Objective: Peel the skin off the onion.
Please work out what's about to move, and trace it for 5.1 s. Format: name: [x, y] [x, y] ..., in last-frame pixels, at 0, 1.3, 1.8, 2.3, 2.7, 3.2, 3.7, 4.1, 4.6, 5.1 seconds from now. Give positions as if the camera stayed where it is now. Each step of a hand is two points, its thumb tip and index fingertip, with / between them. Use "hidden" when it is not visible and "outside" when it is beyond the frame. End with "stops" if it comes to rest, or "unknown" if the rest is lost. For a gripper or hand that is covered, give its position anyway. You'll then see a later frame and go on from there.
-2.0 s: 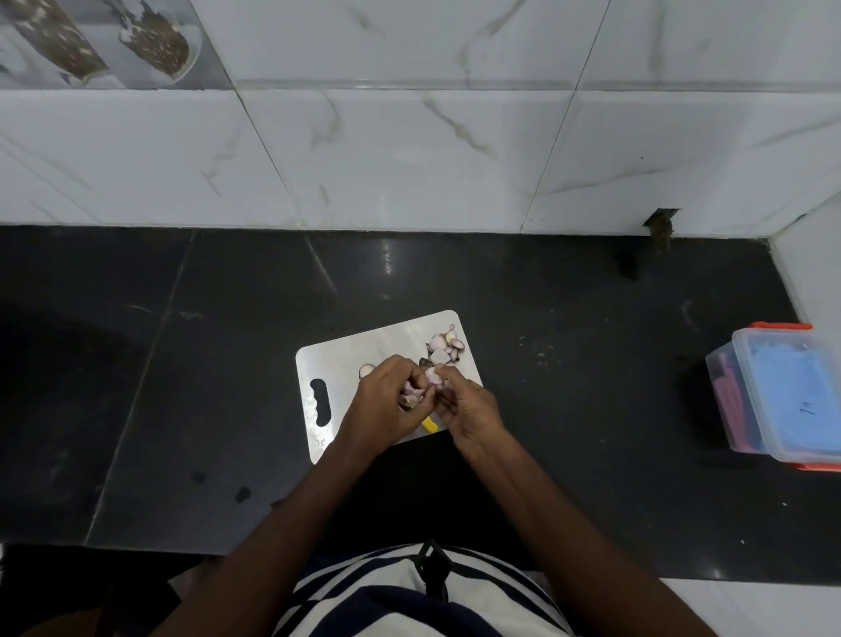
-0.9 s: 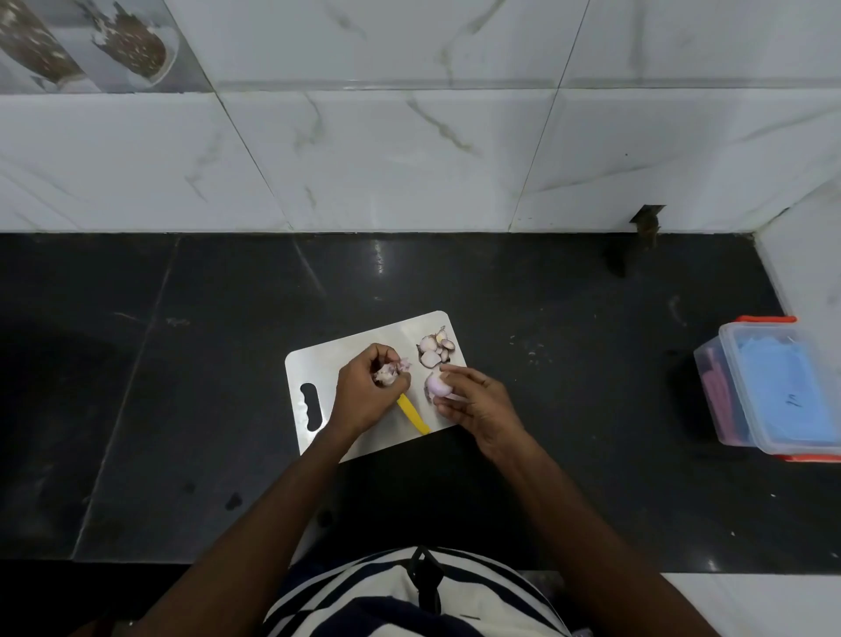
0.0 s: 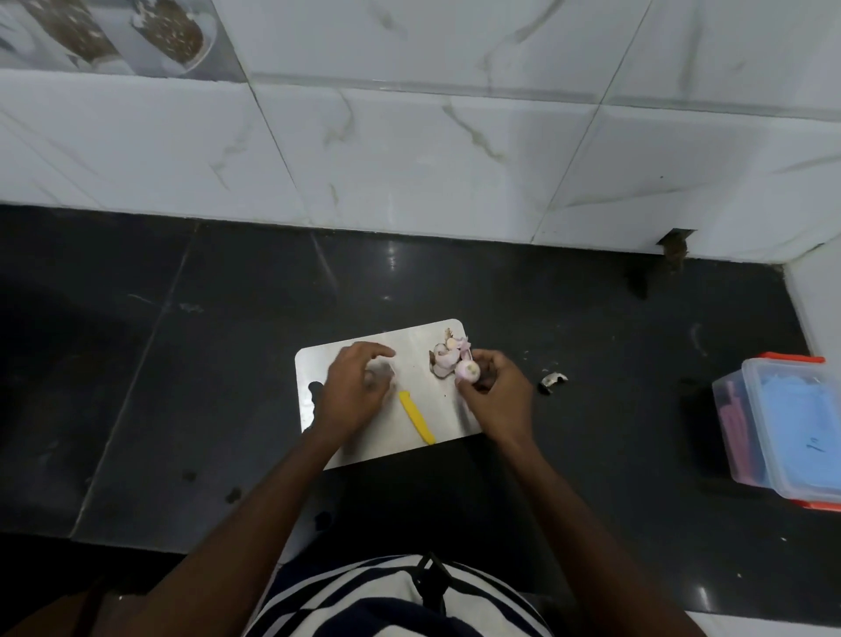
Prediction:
larger red onion: [468, 372] [356, 358] stops
smaller red onion: hidden [364, 398] [380, 397] [392, 395] [391, 413] [370, 395] [372, 390] [383, 397] [399, 396] [459, 351]
yellow-handled knife: [407, 399] [384, 410] [355, 447] [368, 443] [376, 432] [421, 411] [392, 413] stops
left hand: [386, 373]/[390, 355] [371, 397]/[369, 389] [382, 399]/[391, 378] [400, 393]/[410, 376] [407, 421]/[410, 401] [382, 400]/[385, 377] [365, 384]/[376, 368] [393, 400]/[395, 381] [392, 379]/[400, 381] [440, 340]/[444, 345]
right hand: [459, 383]/[468, 359] [424, 415]/[422, 401] [413, 414]/[398, 416] [422, 403]/[408, 424] [403, 426]/[423, 424] [427, 408]/[435, 395] [395, 382]/[389, 370] [396, 386]/[398, 381] [404, 406]/[416, 379] [457, 354]/[462, 352]

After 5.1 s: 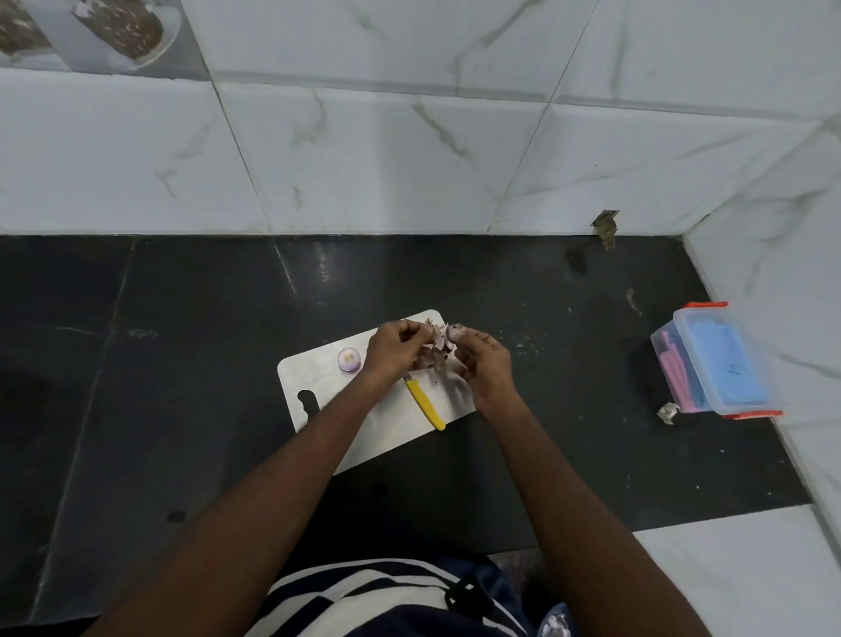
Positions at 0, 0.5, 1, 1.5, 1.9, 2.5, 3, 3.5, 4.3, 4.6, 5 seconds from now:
smaller red onion: [455, 334] [452, 351] [422, 365] [421, 362] [422, 366] [420, 367] [423, 370] [420, 381] stops
left hand: [429, 328]/[432, 333] [440, 329]/[442, 317] [413, 369]/[415, 350] [410, 365]/[411, 347] [412, 369]/[413, 352] [412, 371]/[412, 354] [415, 373]/[417, 351] [419, 384]/[417, 369] [407, 387]/[420, 375] stops
right hand: [450, 338]/[451, 337] [450, 359]/[457, 343] [424, 375]/[428, 354] [424, 371]/[429, 352] [422, 374]/[430, 358] [421, 376]/[429, 360] [430, 377]/[431, 358] [420, 389]/[426, 368] stops

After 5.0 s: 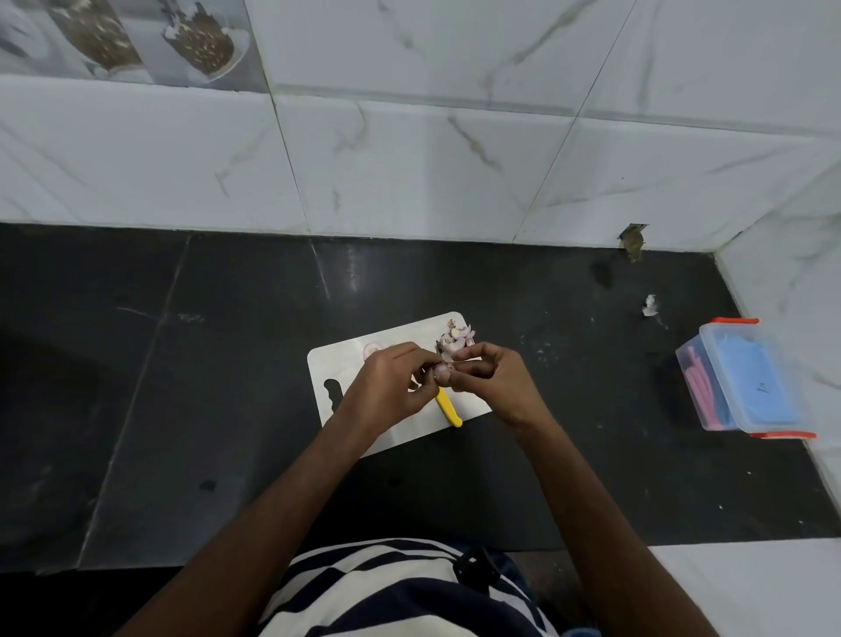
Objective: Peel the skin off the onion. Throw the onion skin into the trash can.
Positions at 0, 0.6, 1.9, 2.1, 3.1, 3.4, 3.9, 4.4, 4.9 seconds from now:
smaller red onion: [442, 373] [442, 378] [451, 371] [449, 373] [481, 370] [412, 346] [396, 343] stops
pile of onion skins: [456, 339] [456, 339] [456, 339] [456, 339] [456, 339] [456, 339] [452, 340] [449, 342] [447, 359]
left hand: [431, 377]/[439, 363] [433, 380]/[432, 383] [449, 374]/[441, 370] [446, 375]/[440, 368] [402, 341]/[398, 327] [385, 365]/[378, 335] [388, 358]/[382, 338] [392, 384]/[399, 375] [418, 363]/[425, 359]
right hand: [441, 375]/[453, 361] [450, 372]/[446, 373] [456, 370]/[449, 355] [450, 374]/[457, 357] [477, 375]/[474, 363] [416, 351]/[410, 334] [421, 339]/[414, 310] [442, 356]/[443, 316] [449, 360]/[445, 354]

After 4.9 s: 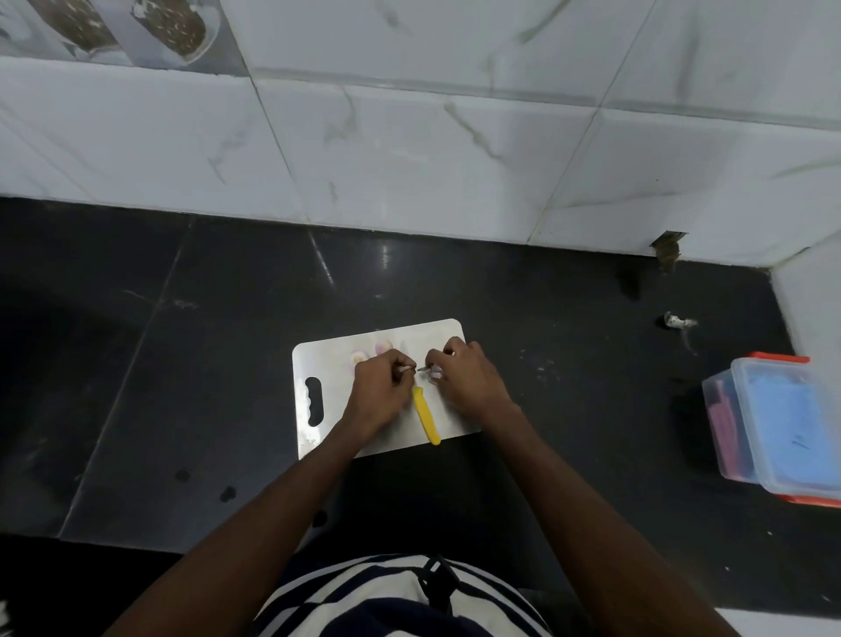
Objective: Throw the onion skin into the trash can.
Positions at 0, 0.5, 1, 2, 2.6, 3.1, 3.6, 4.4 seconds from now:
pile of onion skins: [438, 369] [468, 345] [493, 387] [593, 339] [510, 404] [545, 483] outside outside
left hand: [403, 373]/[411, 369] [412, 344]/[438, 357] [490, 369]/[510, 375] [583, 323]/[603, 322] [498, 382]/[517, 383] [536, 450]/[565, 472] outside outside
right hand: [437, 371]/[435, 364] [453, 350]/[459, 341] [485, 399]/[499, 369] [662, 331]/[656, 316] [520, 394]/[516, 392] [548, 482]/[552, 463] outside outside

